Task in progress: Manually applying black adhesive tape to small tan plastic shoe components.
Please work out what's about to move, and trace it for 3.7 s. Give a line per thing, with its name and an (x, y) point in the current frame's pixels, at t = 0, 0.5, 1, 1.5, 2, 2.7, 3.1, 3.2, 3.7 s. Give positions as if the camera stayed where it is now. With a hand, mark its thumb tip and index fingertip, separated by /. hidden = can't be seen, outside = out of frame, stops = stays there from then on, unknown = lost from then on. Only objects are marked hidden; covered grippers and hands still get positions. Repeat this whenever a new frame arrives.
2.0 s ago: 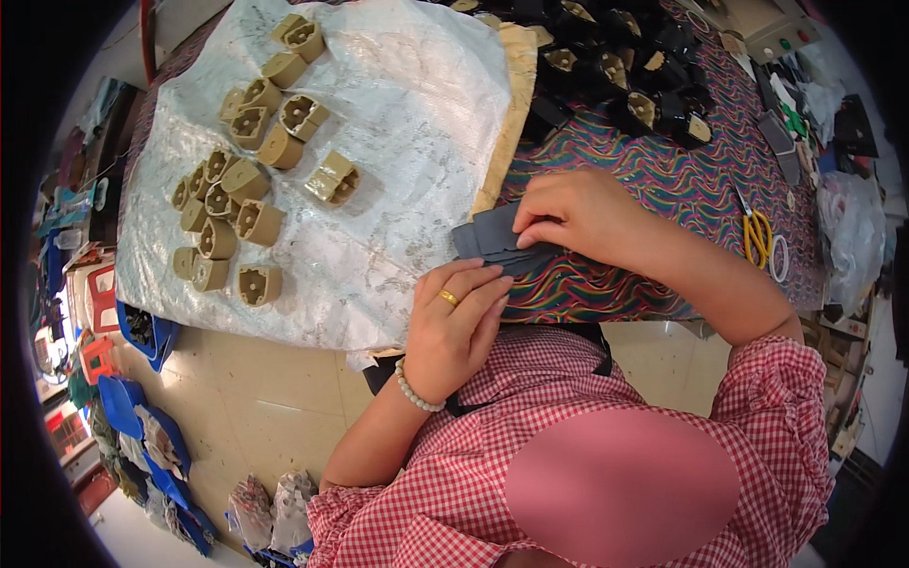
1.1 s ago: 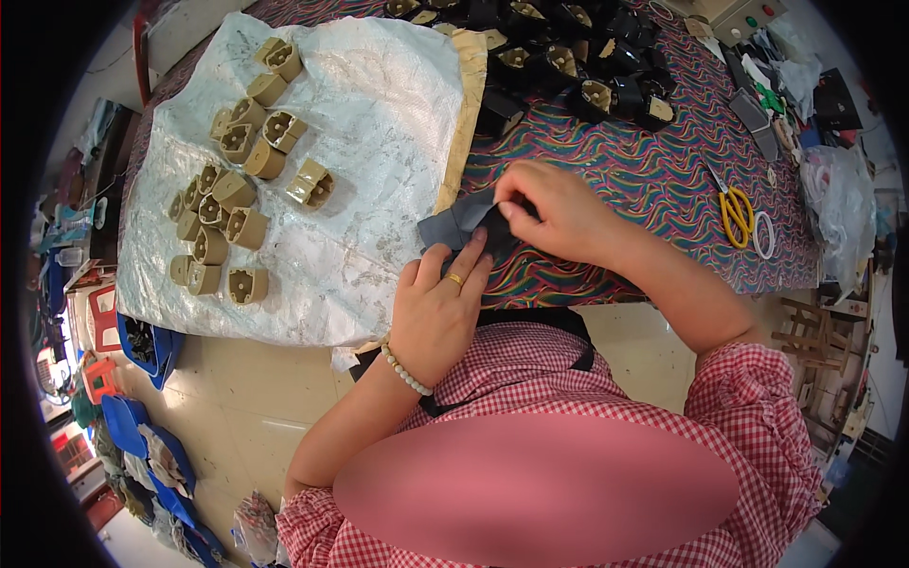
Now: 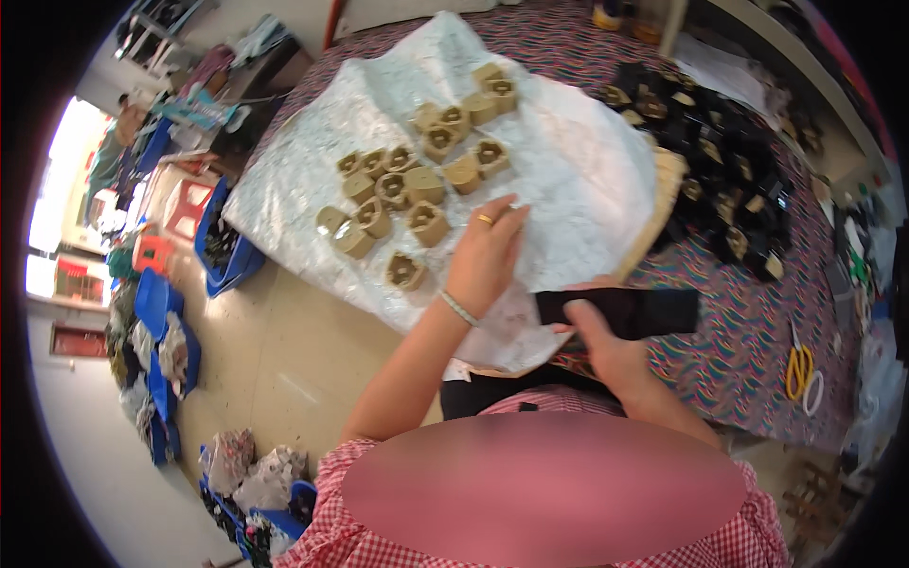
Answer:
tan plastic shoe heel: (511, 262) (510, 299) (493, 238) (493, 238) (493, 238) (493, 238) (493, 238) (497, 243) (519, 308)
black tape strip with grey back: (619, 311) (635, 285) (648, 275) (522, 389) (313, 418) (557, 367) (636, 341) (700, 347) (637, 328)
left hand: (516, 239)/(527, 207) (526, 313)/(504, 268) (565, 303)/(547, 247) (449, 368)/(464, 356) (300, 406)/(300, 375) (523, 343)/(520, 329) (497, 254)/(482, 218) (493, 251)/(484, 210) (496, 326)/(509, 278)
right hand: (575, 306)/(572, 299) (612, 285)/(609, 271) (651, 265)/(639, 277) (586, 427)/(591, 416) (531, 423)/(516, 403) (544, 395)/(538, 309) (613, 330)/(615, 292) (679, 349)/(689, 298) (580, 340)/(572, 333)

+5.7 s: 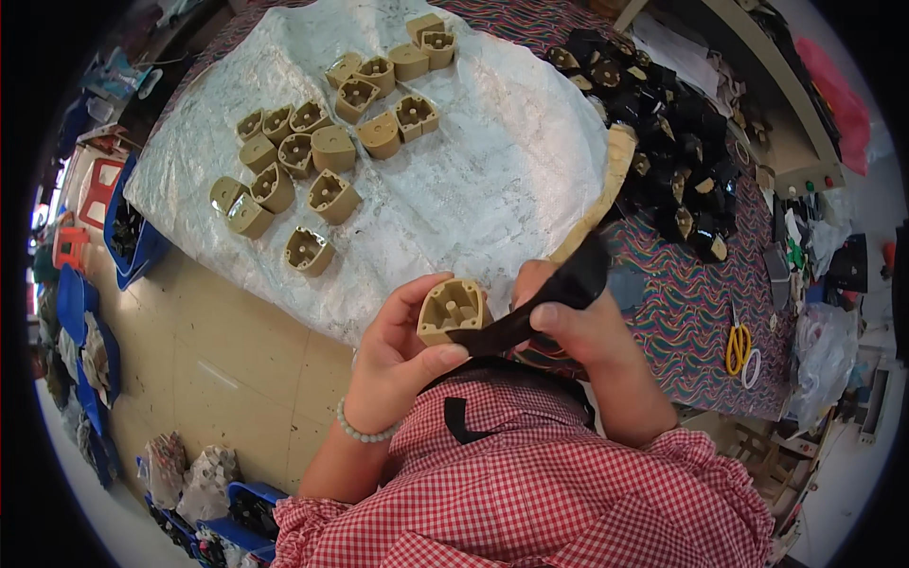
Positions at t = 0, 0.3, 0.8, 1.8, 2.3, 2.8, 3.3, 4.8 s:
tan plastic shoe heel: (452, 312) (465, 321) (447, 320) (443, 314) (454, 344) (443, 312) (458, 328) (476, 312)
black tape strip with grey back: (547, 301) (572, 300) (532, 289) (472, 286) (482, 320) (447, 307) (460, 328) (458, 317)
left hand: (465, 348)/(444, 274) (487, 377)/(447, 262) (458, 373)/(443, 275) (484, 348)/(446, 262) (476, 383)/(477, 295) (458, 354)/(449, 286) (459, 370)/(450, 305) (436, 312)/(475, 274)
right hand: (514, 318)/(515, 307) (506, 322)/(508, 302) (500, 315)/(494, 302) (499, 324)/(497, 307) (500, 345)/(499, 338) (493, 330)/(483, 323) (493, 367)/(513, 349) (497, 368)/(510, 260)

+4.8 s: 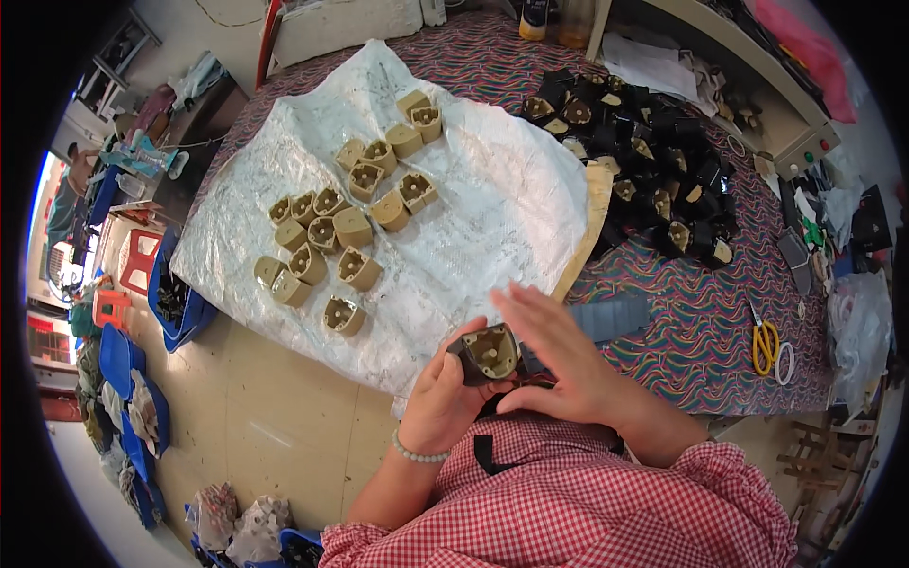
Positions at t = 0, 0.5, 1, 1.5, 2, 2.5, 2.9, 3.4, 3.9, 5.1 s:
tan plastic shoe heel: (487, 355) (484, 357) (486, 349) (501, 376) (470, 372) (472, 358) (479, 363) (470, 381) (464, 379) (493, 397)
black tape strip with grey back: (469, 361) (479, 361) (464, 350) (482, 378) (450, 376) (453, 356) (459, 361) (490, 366) (458, 402) (475, 390)
left hand: (447, 357)/(482, 323) (458, 353)/(481, 327) (440, 339)/(489, 319) (458, 377)/(509, 362) (407, 340)/(493, 381) (418, 329)/(487, 372) (427, 339)/(497, 356) (506, 399)/(470, 331) (462, 406)/(483, 332) (488, 434)/(504, 353)
right hand: (502, 400)/(498, 308) (491, 395)/(486, 322) (481, 390)/(479, 298) (486, 413)/(469, 326) (501, 330)/(452, 334) (487, 350)/(459, 317) (486, 385)/(459, 332) (490, 390)/(465, 361) (476, 389)/(473, 408) (501, 350)/(493, 425)

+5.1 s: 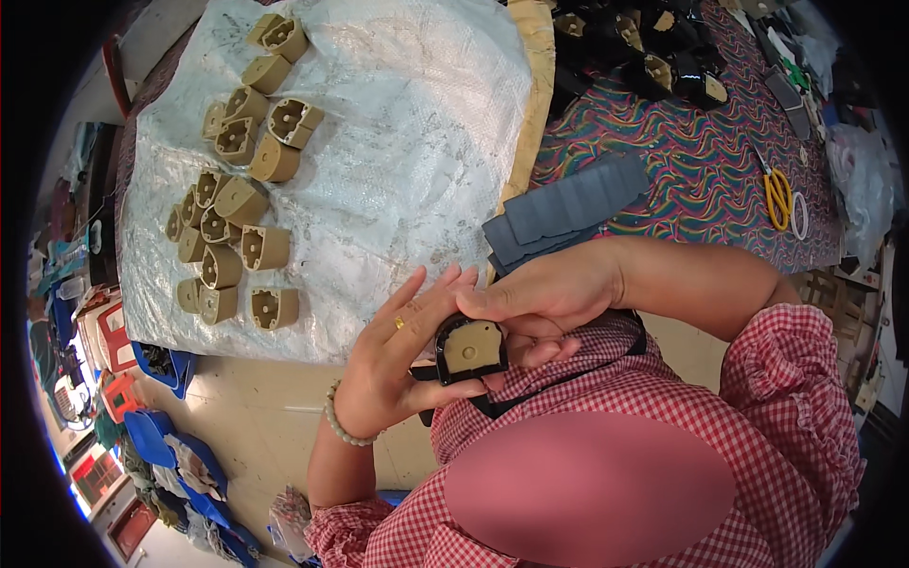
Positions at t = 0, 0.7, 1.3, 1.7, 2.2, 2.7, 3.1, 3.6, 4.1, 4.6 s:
tan plastic shoe heel: (274, 308) (274, 308) (274, 308) (274, 308) (274, 308) (274, 308) (274, 308) (274, 308) (274, 308) (210, 397)
black tape strip with grey back: hidden hidden hidden hidden hidden (563, 239) (566, 254) (733, 205) (450, 324) (420, 295)
black tape strip with grey back: (575, 199) (575, 199) (575, 199) (552, 205) (592, 197) (572, 209) stops
left hand: (484, 392)/(466, 285) (503, 290)/(485, 225) (500, 289)/(519, 260) (507, 236)/(501, 189) (530, 248)/(527, 207) (553, 267)/(559, 219) (542, 266)/(544, 227) (562, 289)/(527, 209) (307, 292)/(243, 294) (210, 426)/(197, 376)
right hand: (458, 290)/(486, 380) (668, 20)/outside (564, 235)/(557, 193) (563, 234)/(556, 198) (575, 246)/(583, 215) (568, 254)/(572, 236) (572, 258)/(576, 241) (741, 200)/(739, 185) (422, 390)/(407, 374) (393, 337)/(381, 325)

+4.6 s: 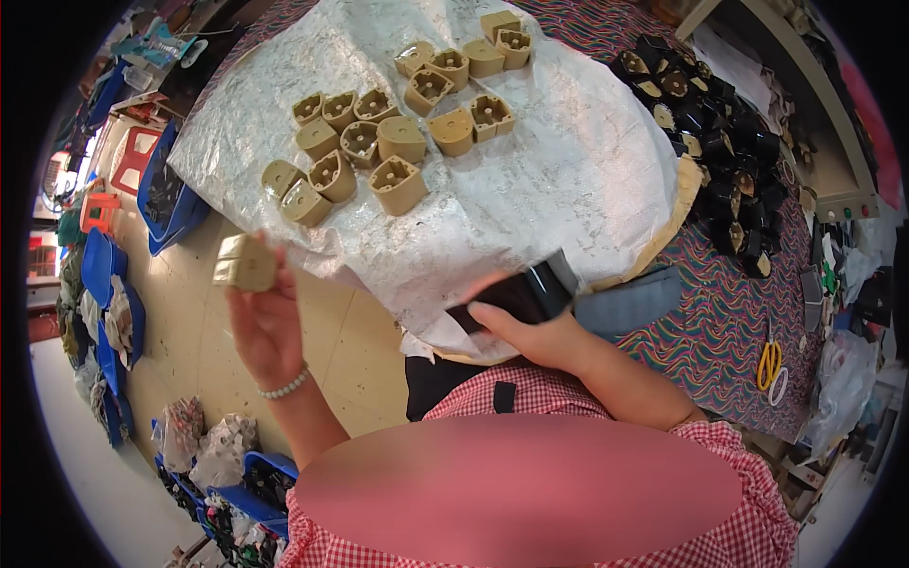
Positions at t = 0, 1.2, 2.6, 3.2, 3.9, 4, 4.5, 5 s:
tan plastic shoe heel: (246, 264) (510, 294) (510, 318) (524, 322) (530, 343) (529, 340) (523, 311) (541, 325)
black tape strip with grey back: (520, 295) (592, 302) (587, 297) (564, 319) (549, 323) (546, 319) (515, 310) (534, 329)
left hand: (228, 290)/(243, 237) (503, 326)/(489, 269) (512, 366)/(491, 266) (546, 355)/(510, 249) (546, 378)/(533, 293) (543, 378)/(535, 292) (511, 337)/(506, 276) (528, 367)/(533, 306)
right hand: (477, 315)/(470, 301) (549, 308)/(560, 293) (556, 321)/(556, 302) (550, 331)/(555, 314) (572, 331)/(565, 323) (565, 339)/(561, 334) (568, 323)/(568, 315) (559, 348)/(565, 308)

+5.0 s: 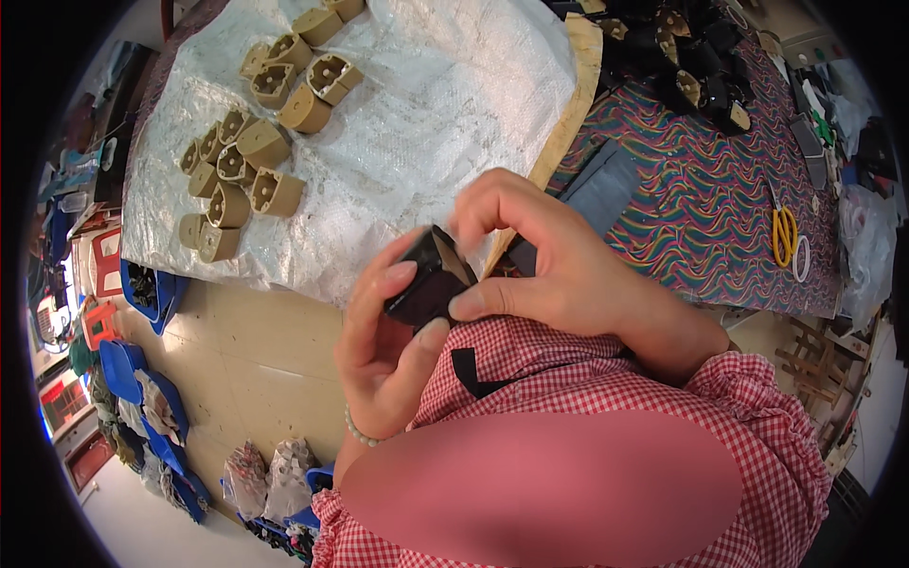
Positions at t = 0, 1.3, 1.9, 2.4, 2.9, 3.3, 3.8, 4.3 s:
tan plastic shoe heel: (429, 278) (459, 252) (480, 229) (488, 238) (485, 250) (138, 348) (512, 278) (505, 273)
black tape strip with grey back: (423, 285) (440, 266) (471, 243) (471, 253) (459, 249) (149, 366) (483, 279) (473, 267)
left hand: (442, 330)/(406, 262) (407, 262)/(446, 204) (445, 227)/(478, 195) (438, 234)/(483, 193) (463, 246)/(481, 193) (123, 408)/(119, 292) (449, 283)/(525, 257) (444, 263)/(517, 270)
right hand: (465, 298)/(452, 249) (478, 293)/(445, 196) (492, 258)/(473, 171) (489, 292)/(478, 159) (488, 312)/(465, 185) (534, 230)/(511, 123) (555, 194)/(458, 228) (545, 217)/(464, 239)

